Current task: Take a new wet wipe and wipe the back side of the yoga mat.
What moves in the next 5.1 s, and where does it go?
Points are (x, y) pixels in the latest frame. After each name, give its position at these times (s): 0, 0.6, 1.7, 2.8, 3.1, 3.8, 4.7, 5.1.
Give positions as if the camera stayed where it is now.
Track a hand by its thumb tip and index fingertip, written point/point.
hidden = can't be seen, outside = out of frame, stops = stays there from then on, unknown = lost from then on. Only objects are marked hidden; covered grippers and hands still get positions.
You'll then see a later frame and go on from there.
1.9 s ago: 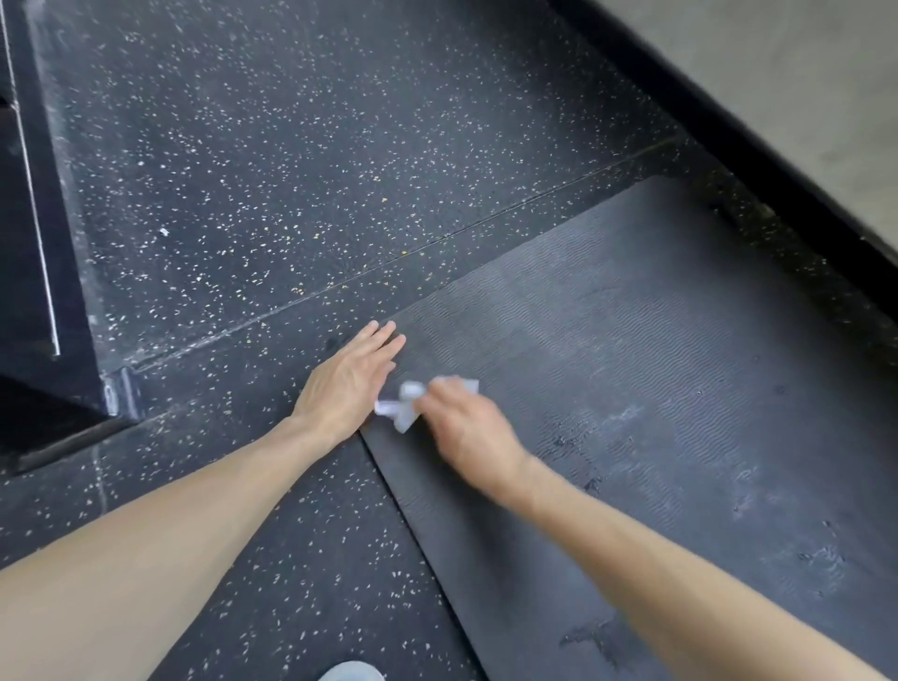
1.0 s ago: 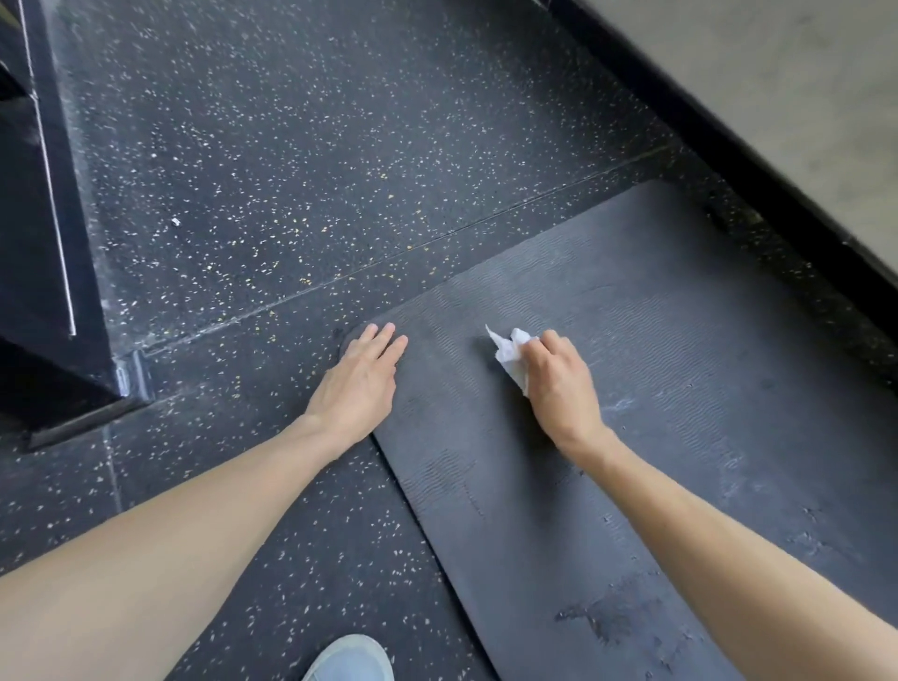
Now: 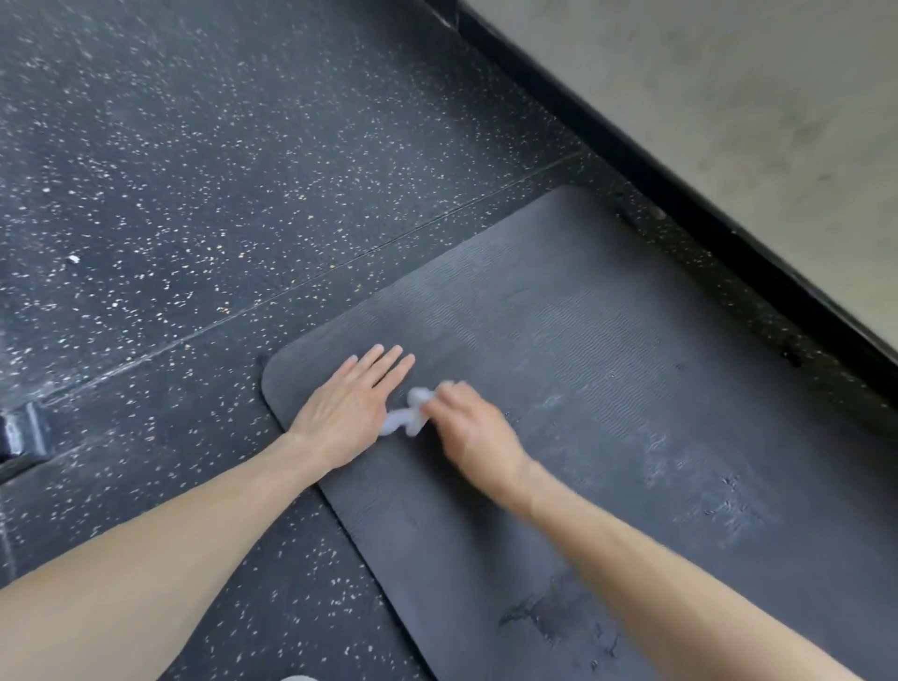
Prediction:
white wet wipe: (410, 413) (459, 386) (498, 352) (620, 276) (597, 280) (636, 269) (642, 298) (705, 301)
left hand: (382, 397)/(405, 347) (407, 396)/(395, 367) (464, 340)/(464, 316) (551, 289)/(545, 267) (551, 288)/(542, 265) (559, 289)/(555, 265) (558, 289)/(555, 262) (556, 290)/(543, 267)
right hand: (441, 413)/(423, 414) (490, 391)/(476, 386) (530, 357)/(521, 363) (639, 290)/(629, 297) (621, 293)/(611, 288) (655, 290)/(649, 279) (663, 321)/(658, 324) (721, 321)/(705, 312)

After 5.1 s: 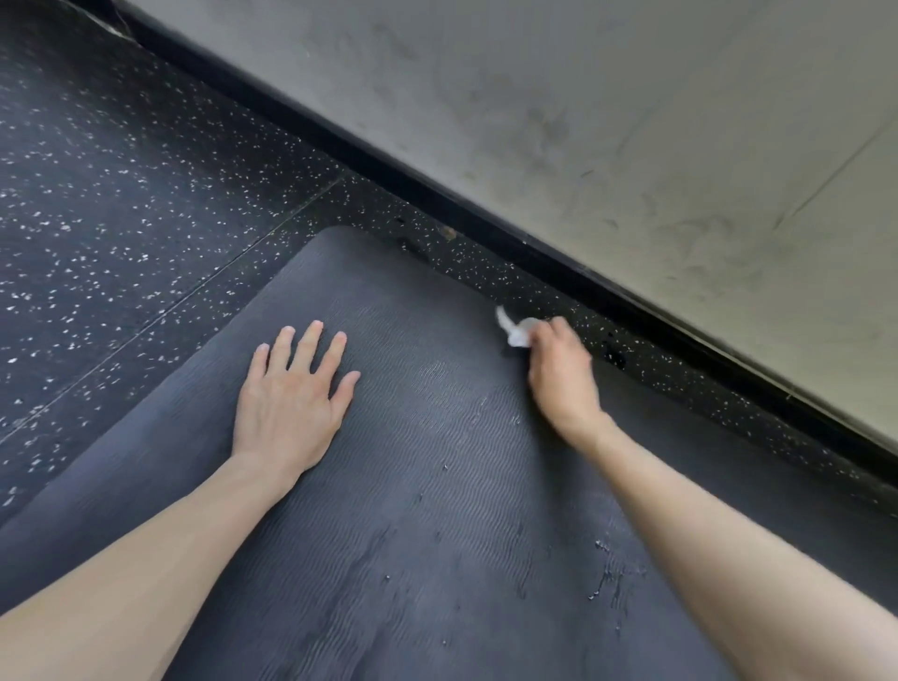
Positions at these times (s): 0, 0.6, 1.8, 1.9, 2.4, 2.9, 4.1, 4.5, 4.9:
white wet wipe: (521, 330) (500, 354) (389, 479) (482, 412) (279, 611) outside (344, 574) outside outside
left hand: (348, 376)/(328, 343) (351, 376)/(329, 336) (278, 506)/(271, 452) (257, 523)/(240, 469) (214, 566)/(204, 501) (165, 619)/(172, 542) outside/(127, 635) outside/(133, 632) (257, 661)/(244, 579)
right hand: (542, 348)/(523, 342) (523, 372)/(504, 367) (439, 488)/(422, 495) (517, 436)/(492, 431) (339, 600)/(326, 615) outside (399, 583)/(373, 590) outside outside

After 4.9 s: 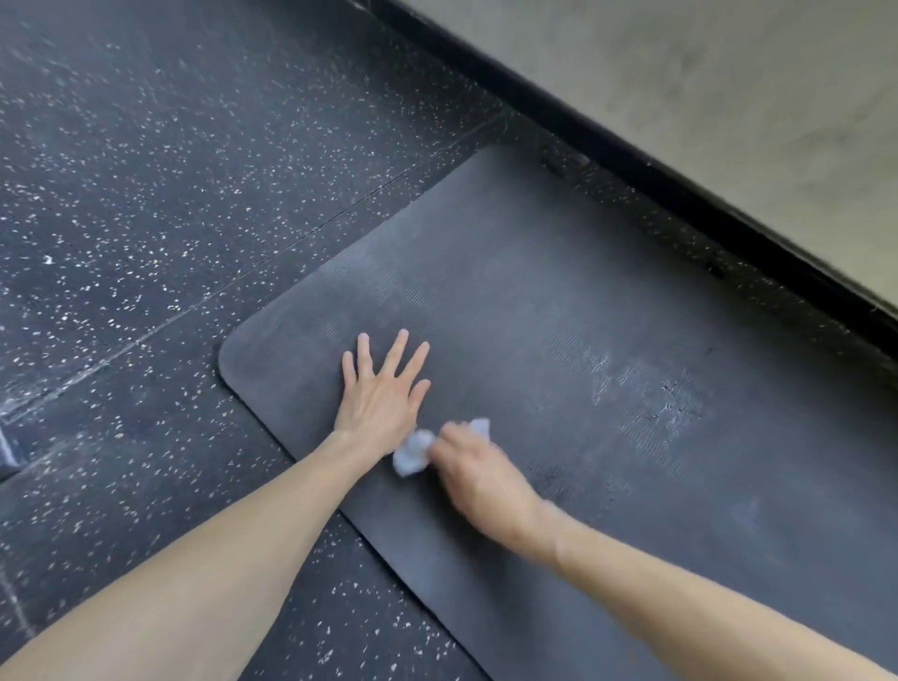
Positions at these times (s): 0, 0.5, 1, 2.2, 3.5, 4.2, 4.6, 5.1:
white wet wipe: (420, 449) (536, 328) (550, 322) (557, 306) (542, 344) (531, 384) (623, 326) (624, 366)
left hand: (422, 380)/(418, 339) (430, 372)/(417, 350) (460, 355)/(442, 341) (534, 287)/(516, 280) (537, 293)/(519, 264) (512, 349)/(504, 312) (485, 381)/(476, 340) (458, 400)/(442, 357)
right hand: (455, 465)/(446, 470) (566, 347)/(557, 345) (578, 333)/(568, 330) (584, 318)/(575, 311) (575, 354)/(564, 353) (563, 397)/(555, 391) (646, 350)/(638, 355) (656, 394)/(640, 385)

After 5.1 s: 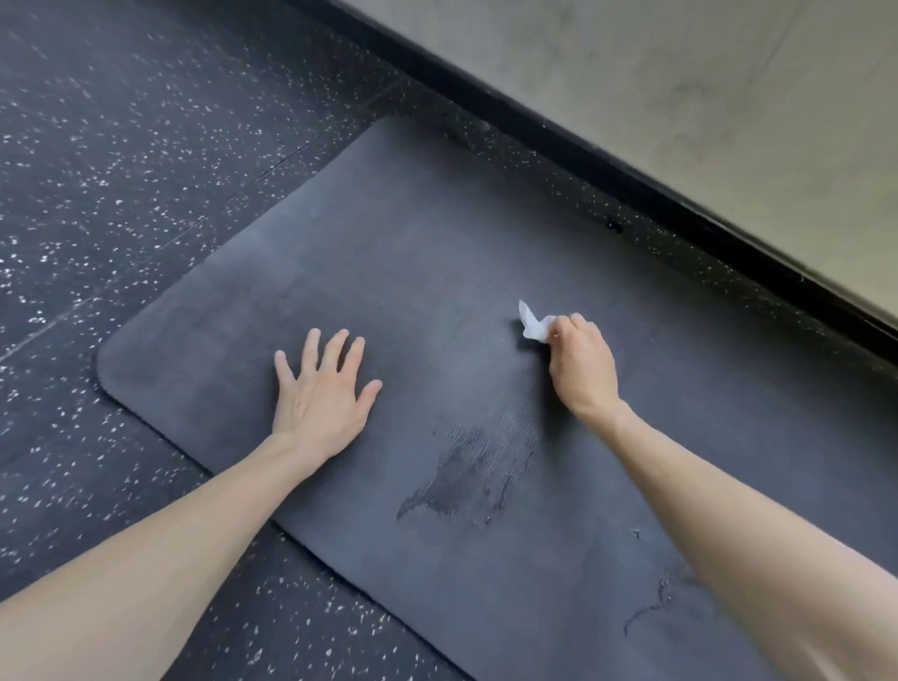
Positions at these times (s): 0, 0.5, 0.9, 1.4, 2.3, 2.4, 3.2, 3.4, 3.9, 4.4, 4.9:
white wet wipe: (536, 324) (381, 442) (457, 387) (504, 369) (414, 527) (408, 549) (536, 365) (466, 425) (528, 368) (575, 351) (522, 406)
left hand: (375, 378)/(355, 337) (368, 386)/(352, 342) (336, 419)/(328, 380) (322, 454)/(321, 412) (407, 436)/(389, 387) (429, 441)/(418, 392) (381, 425)/(386, 387) (381, 423)/(379, 386) (401, 417)/(389, 392) (466, 407)/(463, 368) (485, 374)/(476, 341)
right hand: (567, 348)/(553, 341) (422, 442)/(414, 450) (489, 404)/(485, 412) (533, 403)/(526, 387) (467, 523)/(459, 531) (456, 543)/(445, 547) (571, 381)/(554, 373) (501, 441)/(491, 443) (560, 389)/(553, 391) (608, 372)/(595, 362) (555, 412)/(545, 402)

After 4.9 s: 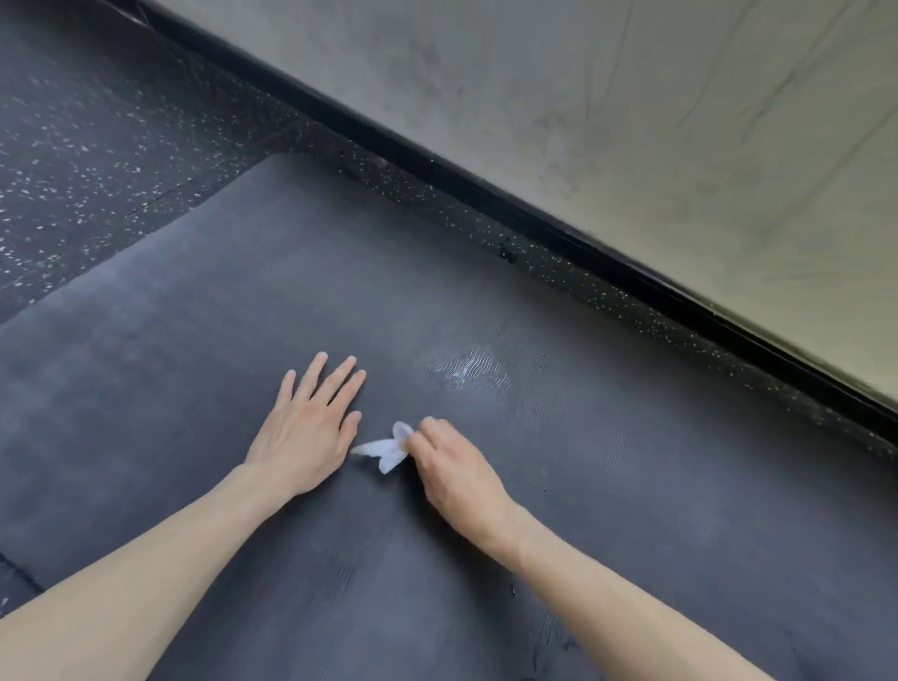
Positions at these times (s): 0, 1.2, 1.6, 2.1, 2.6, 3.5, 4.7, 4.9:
white wet wipe: (389, 448) (408, 367) (487, 283) (565, 286) (468, 290) (573, 313) (503, 379) (575, 353)
left hand: (352, 413)/(352, 378) (393, 337)/(388, 310) (415, 313)/(412, 286) (410, 321)/(399, 301) (411, 319)/(400, 300) (417, 357)/(410, 327) (414, 391)/(407, 346) (413, 392)/(406, 346)
right hand: (429, 453)/(412, 442) (437, 378)/(429, 373) (505, 310)/(499, 304) (582, 319)/(580, 309) (495, 313)/(489, 305) (590, 337)/(582, 329) (539, 408)/(527, 390) (597, 370)/(594, 370)

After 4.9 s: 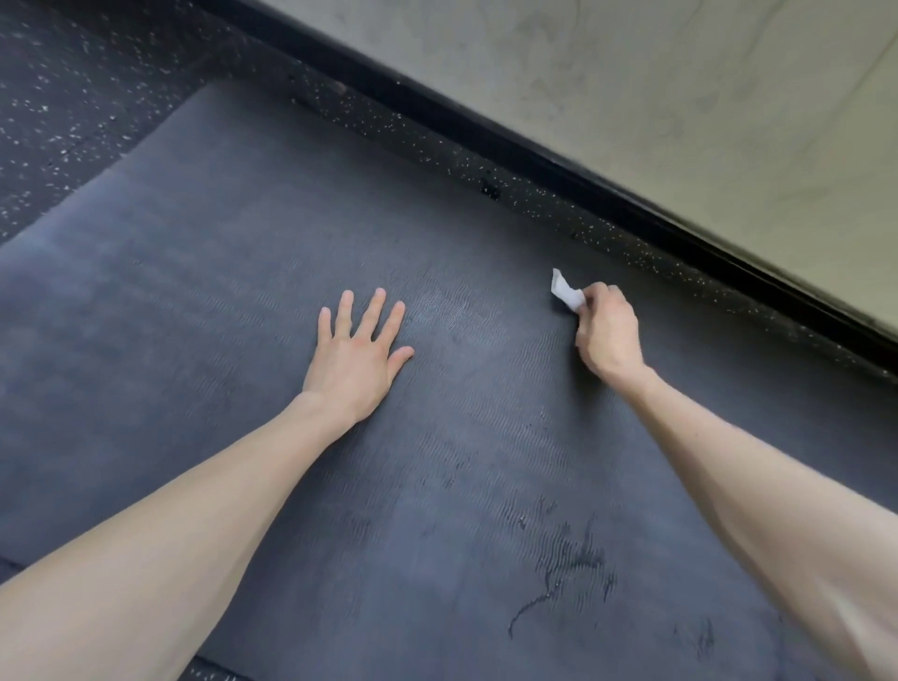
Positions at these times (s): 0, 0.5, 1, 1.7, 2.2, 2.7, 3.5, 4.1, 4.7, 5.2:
white wet wipe: (567, 292) (501, 331) (402, 448) (385, 508) (319, 598) (427, 495) outside outside (445, 604) (473, 508)
left hand: (406, 346)/(394, 298) (378, 396)/(365, 345) (372, 409)/(357, 358) (350, 474)/(340, 416) (312, 510)/(312, 451) (317, 552)/(304, 484) (405, 544)/(401, 478) (418, 541)/(416, 478) (443, 508)/(442, 447) (458, 446)/(440, 406)
right hand: (590, 308)/(586, 309) (538, 357)/(526, 347) (448, 453)/(434, 455) (436, 506)/(423, 508) (376, 598)/(363, 609) (472, 513)/(457, 513) outside outside (489, 602)/(489, 620) (511, 509)/(509, 521)

